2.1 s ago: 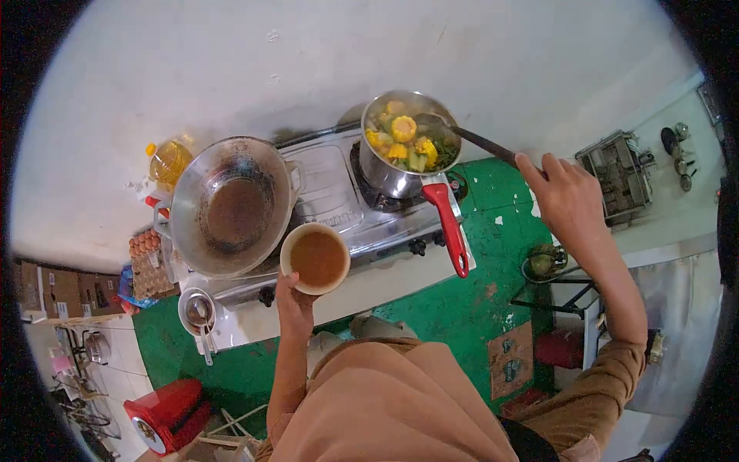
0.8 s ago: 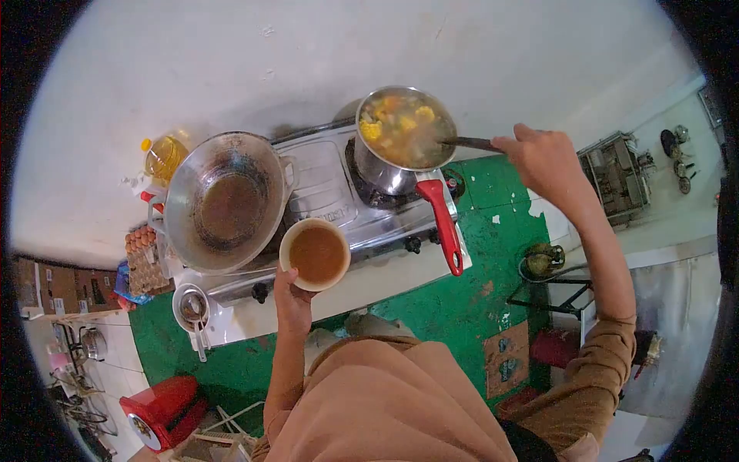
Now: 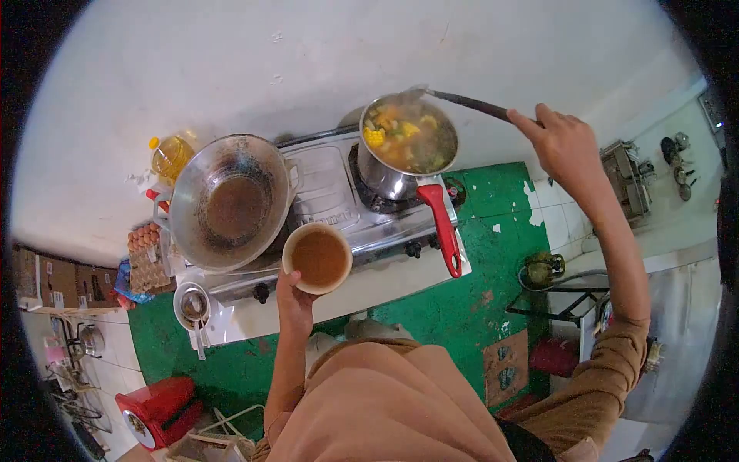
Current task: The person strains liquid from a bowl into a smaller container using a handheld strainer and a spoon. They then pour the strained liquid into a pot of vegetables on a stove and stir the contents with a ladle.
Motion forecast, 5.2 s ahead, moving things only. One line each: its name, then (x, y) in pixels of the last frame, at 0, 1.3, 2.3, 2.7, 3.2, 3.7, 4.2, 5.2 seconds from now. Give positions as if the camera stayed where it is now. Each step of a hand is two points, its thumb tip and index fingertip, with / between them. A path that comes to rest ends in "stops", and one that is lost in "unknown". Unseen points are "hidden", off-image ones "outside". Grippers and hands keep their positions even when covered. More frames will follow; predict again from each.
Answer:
cream bowl of brown liquid: (316, 259) (323, 245) (323, 227) (302, 219) (293, 217) (307, 211) (325, 204) (336, 200)
metal ladle with long dark handle: (466, 103) (471, 116) (464, 108) (438, 125) (460, 136) (473, 119) (471, 115) (501, 145)
left hand: (296, 273)/(296, 253) (299, 257)/(301, 239) (295, 240)/(298, 221) (272, 229)/(280, 215) (261, 221)/(272, 207) (277, 216)/(287, 202) (296, 209)/(305, 202) (311, 209)/(314, 199)
right hand: (538, 134)/(519, 112) (516, 113)/(510, 108) (522, 134)/(499, 112) (470, 119)/(471, 120) (494, 120)/(497, 124) (520, 113)/(518, 109) (537, 145)/(522, 126) (554, 149)/(539, 143)

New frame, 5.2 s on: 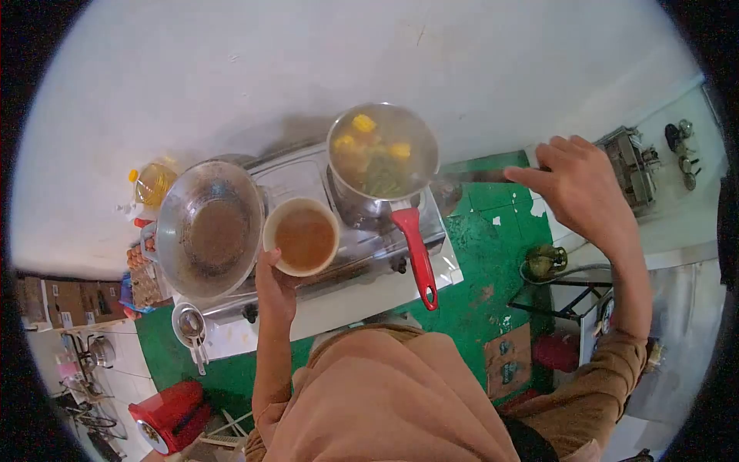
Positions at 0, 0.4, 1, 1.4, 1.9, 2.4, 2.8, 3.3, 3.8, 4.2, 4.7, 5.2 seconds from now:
metal ladle with long dark handle: (476, 177) (456, 154) (471, 107) (471, 82) (445, 110) (433, 129) (439, 124) (436, 119) (444, 159) (470, 186) (448, 182) (447, 158)
right hand: (542, 181)/(524, 173) (484, 142)/(481, 141) (519, 81)/(521, 76) (546, 79)/(534, 58) (498, 107)/(493, 101) (454, 111)/(465, 107) (459, 104)/(481, 103) (479, 100)/(493, 89) (519, 208)/(502, 180) (562, 231)/(544, 196) (502, 208)/(487, 185) (487, 153)/(489, 147)

